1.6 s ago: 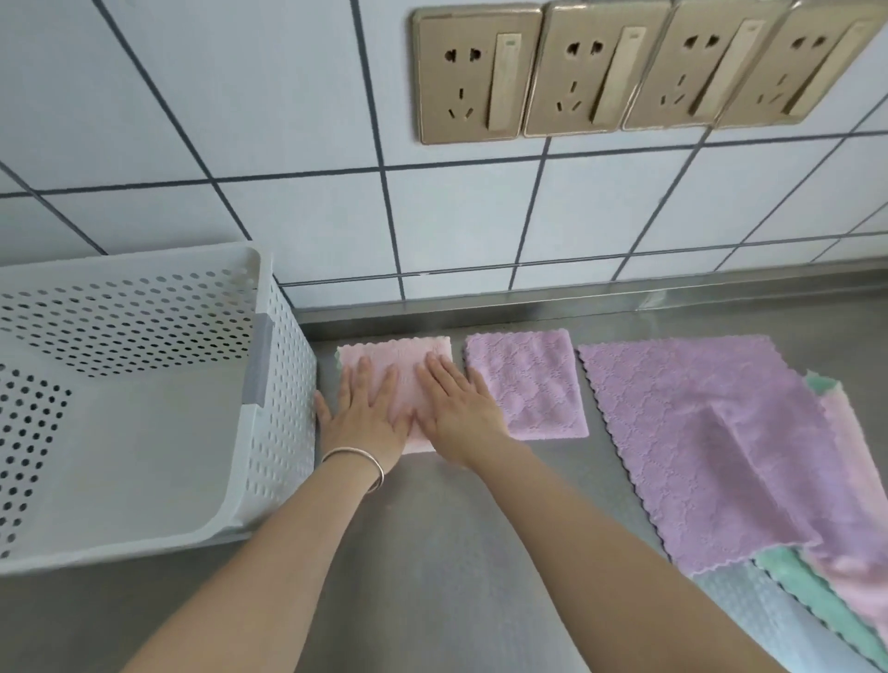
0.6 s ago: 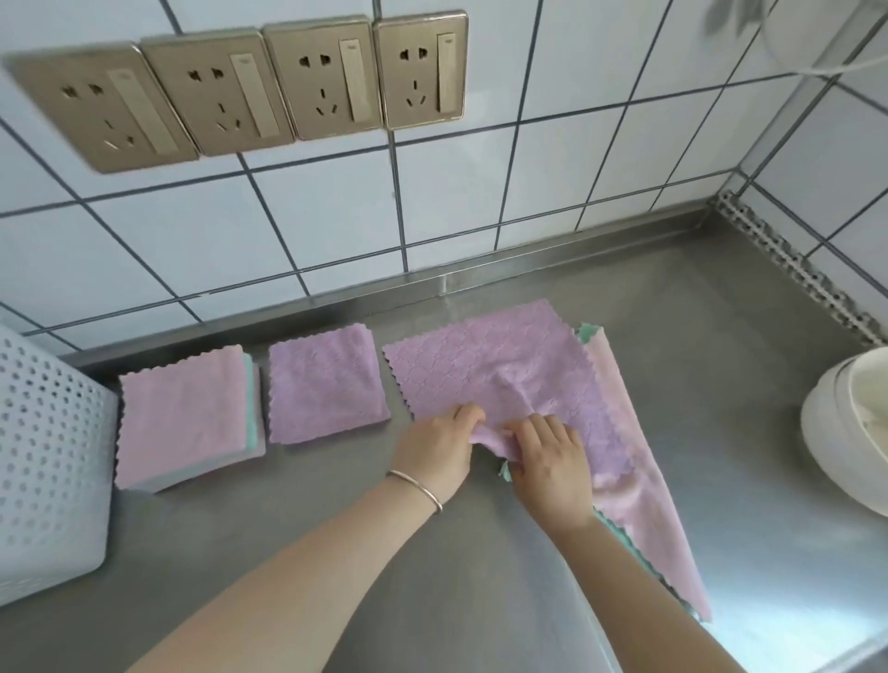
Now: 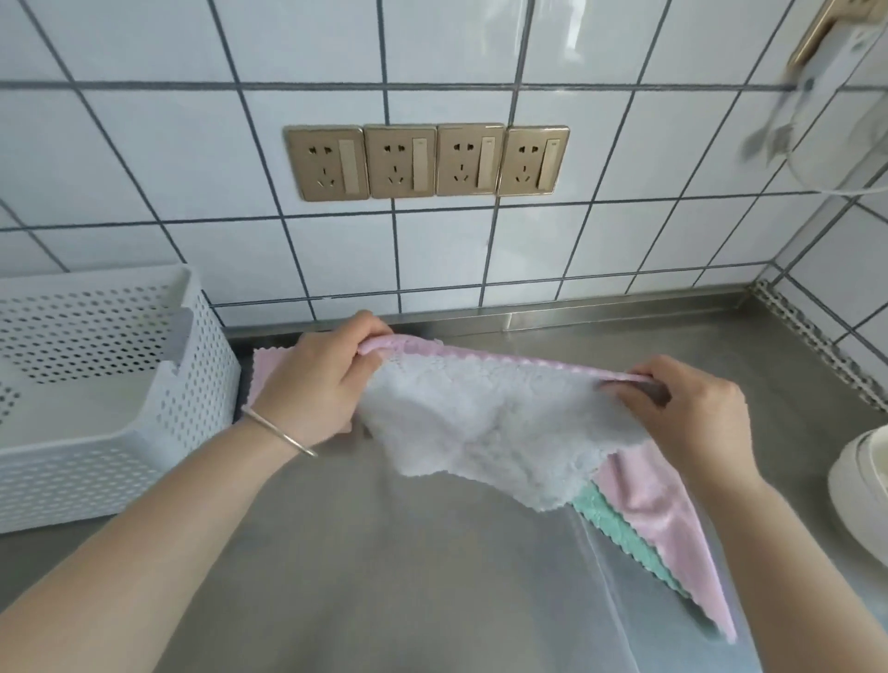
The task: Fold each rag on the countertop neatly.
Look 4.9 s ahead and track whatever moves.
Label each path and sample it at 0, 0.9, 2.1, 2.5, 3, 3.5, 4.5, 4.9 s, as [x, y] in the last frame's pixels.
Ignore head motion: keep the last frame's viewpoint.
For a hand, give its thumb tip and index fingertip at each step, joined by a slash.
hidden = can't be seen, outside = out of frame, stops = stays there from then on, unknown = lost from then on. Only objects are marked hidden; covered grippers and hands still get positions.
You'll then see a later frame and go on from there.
purple and grey two-sided rag: [499, 416] [330, 539] [355, 570] [356, 566] [365, 559] [372, 556] [281, 573] [281, 576]
left hand: [389, 346]/[391, 344] [174, 653]/[201, 620] [231, 541]/[235, 556] [243, 524]/[246, 532] [345, 578]/[356, 521] [374, 600]/[381, 521] [235, 569]/[241, 542] [238, 569]/[229, 565]
right hand: [611, 380]/[631, 389] [430, 594]/[420, 586] [435, 522]/[450, 518] [435, 512]/[451, 506] [449, 574]/[477, 551] [452, 580]/[455, 577] [332, 630]/[309, 547] [318, 648]/[307, 576]

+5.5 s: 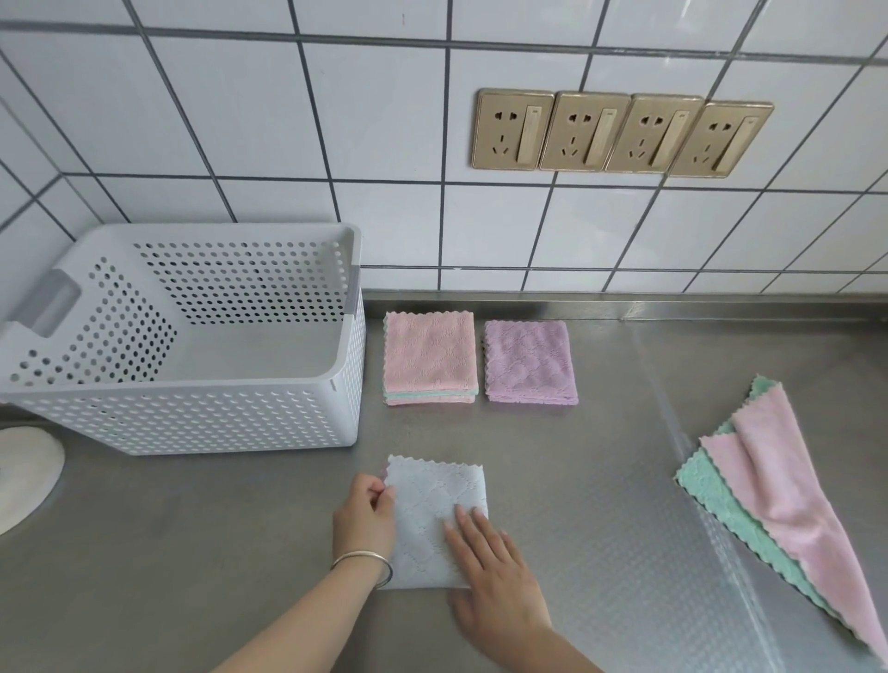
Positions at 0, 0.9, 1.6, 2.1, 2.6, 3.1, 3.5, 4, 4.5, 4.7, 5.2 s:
purple and grey two-sided rag: [430, 522] [433, 529] [529, 367] [534, 352] stops
pink and green two-sided rag: [777, 500] [777, 500] [777, 500] [777, 500] [777, 500] [777, 500] [748, 479] [734, 488] [595, 486] [517, 509] [474, 565]
left hand: [389, 489]/[385, 495] [395, 512]/[380, 513] [488, 356]/[484, 332] [498, 358]/[498, 349] [530, 373]/[515, 338] [603, 428]/[608, 400] [690, 489]/[689, 471] [699, 525]/[699, 485] [548, 528]/[557, 525] [450, 586]/[466, 573] outside
right hand: [453, 625]/[440, 534] [474, 524]/[484, 525] [572, 381]/[569, 388] [570, 361]/[574, 359] [549, 365]/[543, 333] [713, 485]/[718, 459] [762, 540]/[782, 519] [770, 528]/[762, 537] [608, 527]/[601, 520] [525, 555]/[518, 550] [530, 506]/[531, 520]

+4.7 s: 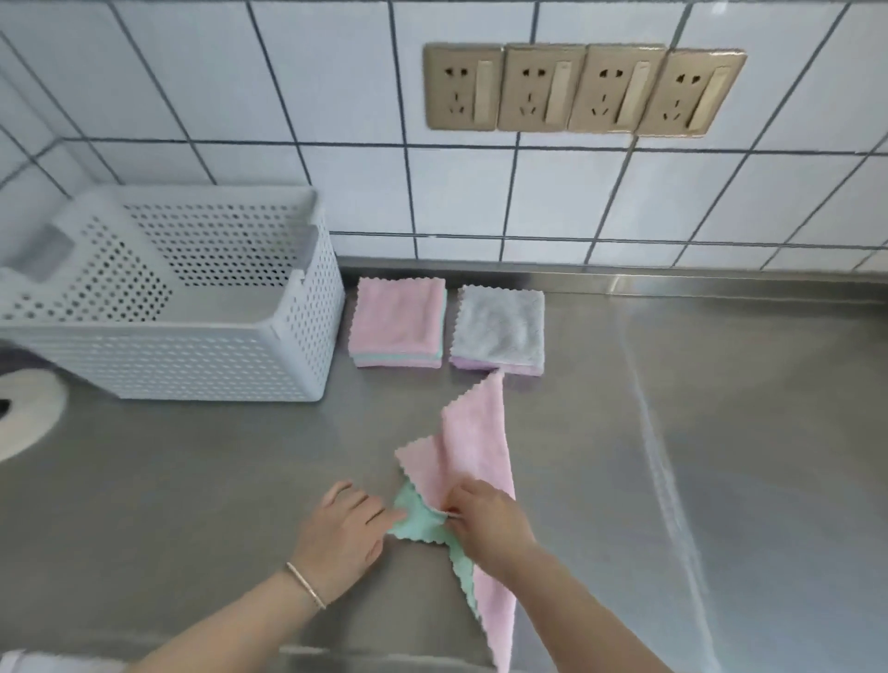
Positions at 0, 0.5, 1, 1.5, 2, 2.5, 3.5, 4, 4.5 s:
pink and green two-sided rag: [465, 472] [414, 522] [453, 522] [474, 521] [475, 499] [442, 545] [448, 512] [449, 509] [459, 509]
left hand: [375, 533]/[395, 524] [279, 663]/[316, 621] [315, 629]/[321, 630] [350, 643]/[371, 614] [367, 520]/[373, 528] [330, 550]/[321, 567] [345, 454]/[343, 457] [434, 521]/[442, 470] [462, 546]/[465, 474]
right hand: [458, 512]/[454, 508] [464, 465]/[464, 478] [557, 486]/[561, 489] [548, 515]/[572, 469] [484, 651]/[461, 611] [533, 597]/[545, 607] [536, 464]/[543, 476] [523, 547]/[564, 506] [530, 550]/[532, 551]

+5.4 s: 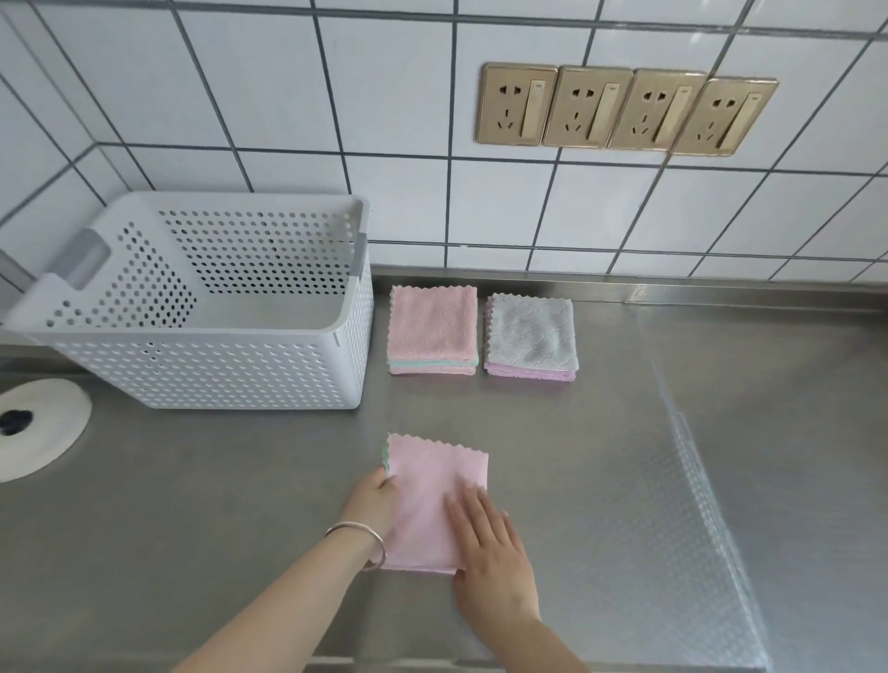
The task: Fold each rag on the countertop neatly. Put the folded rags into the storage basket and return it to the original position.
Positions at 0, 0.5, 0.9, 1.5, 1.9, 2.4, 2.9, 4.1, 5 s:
pink and green two-sided rag: [430, 502] [436, 509] [438, 511] [449, 518] [502, 358] [531, 329] [531, 328] [551, 297] [217, 302]
left hand: [391, 481]/[406, 484] [391, 491]/[394, 478] [399, 492]/[399, 487] [415, 499]/[404, 496] [469, 341]/[446, 317] [507, 330]/[501, 302] [528, 332]/[511, 302] [519, 270]/[495, 287] [182, 291]/[173, 298]
right hand: [459, 607]/[449, 509] [479, 569]/[461, 508] [462, 579]/[476, 493] [491, 512]/[495, 504] [550, 356]/[553, 352] [577, 328]/[580, 327] [549, 323]/[553, 299] [570, 285]/[567, 300] [247, 302]/[255, 313]

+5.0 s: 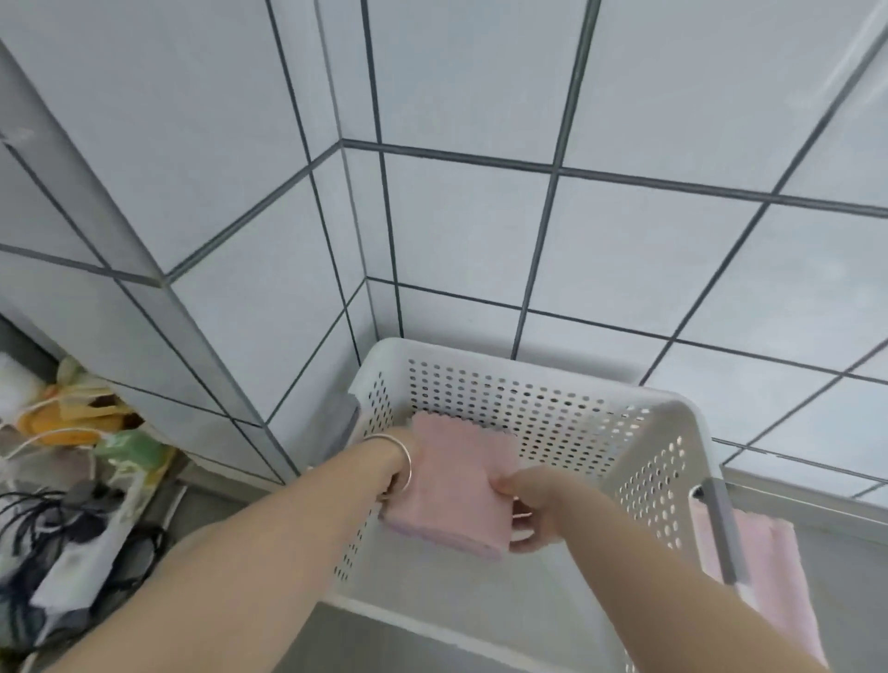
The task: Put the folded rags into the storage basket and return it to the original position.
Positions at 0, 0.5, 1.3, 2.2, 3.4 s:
pink and green two-sided rag: [454, 482] [439, 476] [451, 482] [419, 463] [419, 463]
folded purple rag: hidden hidden [458, 554] hidden [514, 510]
left hand: [414, 455]/[409, 471] [413, 452]/[392, 440] [415, 517]/[452, 449] [648, 399]/[649, 350] [726, 534]/[682, 552]
right hand: [486, 485]/[489, 498] [469, 490]/[464, 491] [473, 468]/[488, 475] [650, 364]/[639, 363] [836, 549]/[813, 574]

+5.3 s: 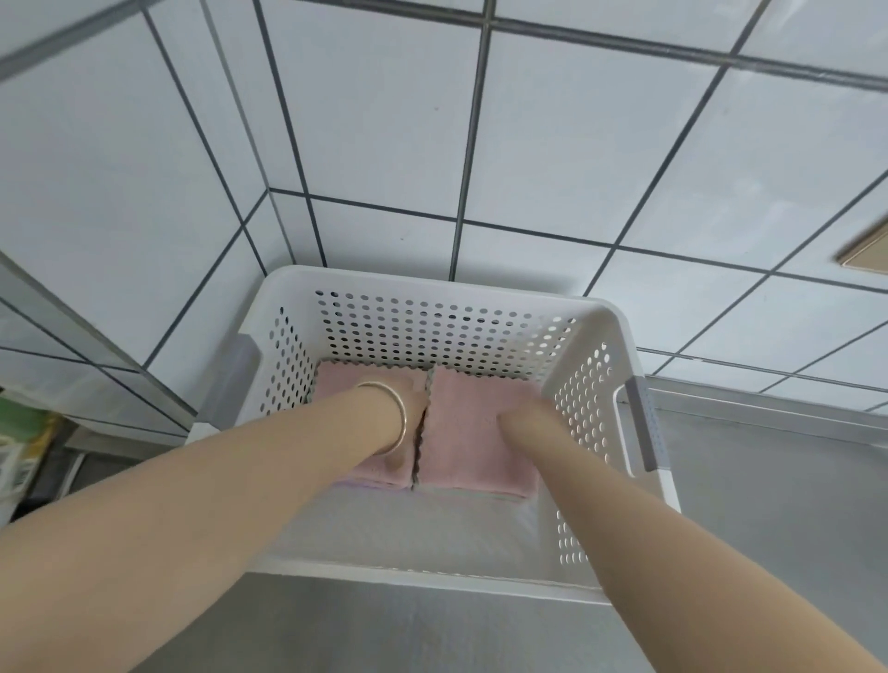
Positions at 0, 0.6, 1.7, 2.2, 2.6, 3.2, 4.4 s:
stack of folded pink rags: [475, 433] [478, 420] [499, 442] stops
white perforated storage basket: [433, 437] [433, 437] [437, 439] [496, 514] outside hidden hidden
left hand: [403, 461]/[409, 411] [418, 492]/[414, 389] [293, 407]/[271, 359] [262, 398]/[268, 446] [399, 482]/[427, 464] outside unknown
right hand: [514, 426]/[524, 418] [434, 464]/[456, 394] [618, 407]/[649, 381] [761, 479]/[739, 493] outside unknown

